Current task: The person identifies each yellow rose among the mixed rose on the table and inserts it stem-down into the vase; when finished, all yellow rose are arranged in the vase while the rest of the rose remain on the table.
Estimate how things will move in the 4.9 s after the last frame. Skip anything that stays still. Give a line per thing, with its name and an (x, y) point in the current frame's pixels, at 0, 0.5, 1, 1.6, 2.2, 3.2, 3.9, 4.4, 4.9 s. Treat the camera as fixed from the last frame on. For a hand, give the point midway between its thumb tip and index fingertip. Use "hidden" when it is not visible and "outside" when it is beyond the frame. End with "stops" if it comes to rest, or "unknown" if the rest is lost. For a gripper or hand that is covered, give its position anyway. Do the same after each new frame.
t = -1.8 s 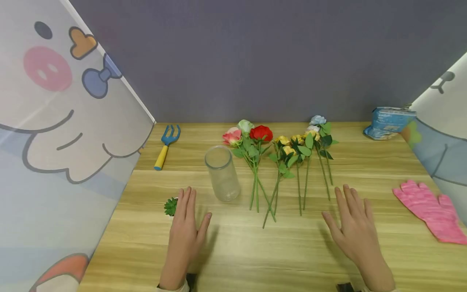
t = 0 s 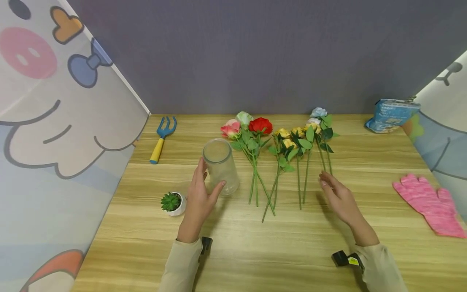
yellow rose with light green leaves: (309, 152) (309, 152) (309, 152) (309, 152) (309, 152) (308, 153) (316, 150) (325, 146) (332, 144)
right hand: (327, 178) (326, 172) (324, 164) (319, 159) (313, 162) (312, 159) (316, 157) (324, 154) (327, 150)

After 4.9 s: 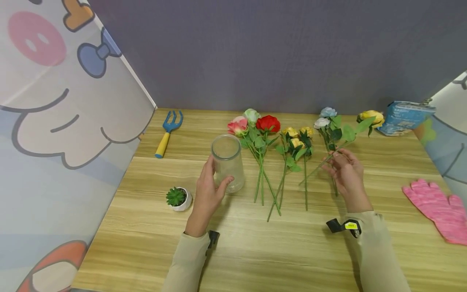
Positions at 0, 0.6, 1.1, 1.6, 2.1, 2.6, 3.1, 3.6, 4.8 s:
yellow rose with light green leaves: (344, 145) (357, 142) (361, 142) (365, 140) (368, 138) (369, 138) (367, 139) (364, 140) (357, 137)
right hand: (338, 151) (349, 148) (351, 147) (354, 145) (355, 144) (356, 144) (351, 144) (347, 145) (343, 141)

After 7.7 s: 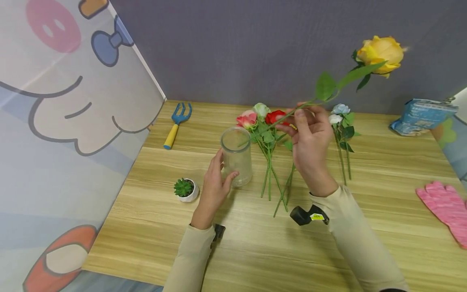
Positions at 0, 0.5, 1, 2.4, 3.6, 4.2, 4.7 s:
yellow rose with light green leaves: (320, 101) (300, 101) (288, 100) (240, 105) (226, 108) (224, 115) (225, 143)
right hand: (300, 105) (283, 107) (270, 108) (234, 119) (227, 125) (225, 126) (261, 118)

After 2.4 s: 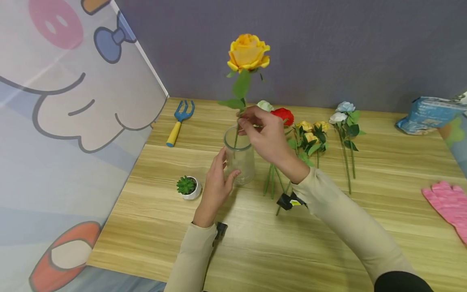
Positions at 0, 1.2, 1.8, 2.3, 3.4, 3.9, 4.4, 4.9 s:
yellow rose with light green leaves: (243, 103) (229, 106) (227, 113) (228, 141) stops
right hand: (237, 118) (230, 123) (228, 124) (264, 116) (342, 142) (333, 155) (326, 160) (325, 161)

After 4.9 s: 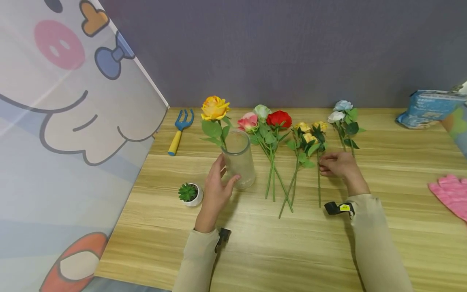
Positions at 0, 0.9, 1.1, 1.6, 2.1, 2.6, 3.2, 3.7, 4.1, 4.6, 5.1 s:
yellow rose with dark green leaves: (318, 155) (318, 155) (319, 155) (321, 154) (327, 148) (331, 143) (340, 134) (348, 130) (352, 129) (362, 126) (365, 124)
right hand: (324, 160) (323, 161) (324, 161) (326, 160) (330, 155) (331, 150) (340, 140) (346, 132) (350, 130) (356, 129) (357, 127)

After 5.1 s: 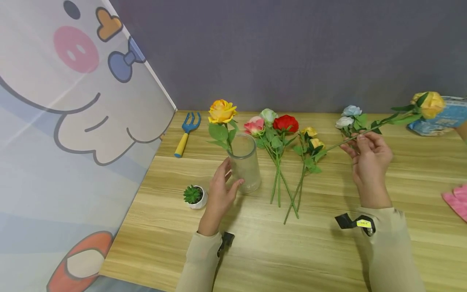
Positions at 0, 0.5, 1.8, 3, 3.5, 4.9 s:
yellow rose with dark green leaves: (374, 129) (375, 127) (377, 127) (356, 128) (337, 114) (279, 106)
right hand: (365, 132) (363, 130) (359, 132) (338, 134) (324, 119) (270, 116)

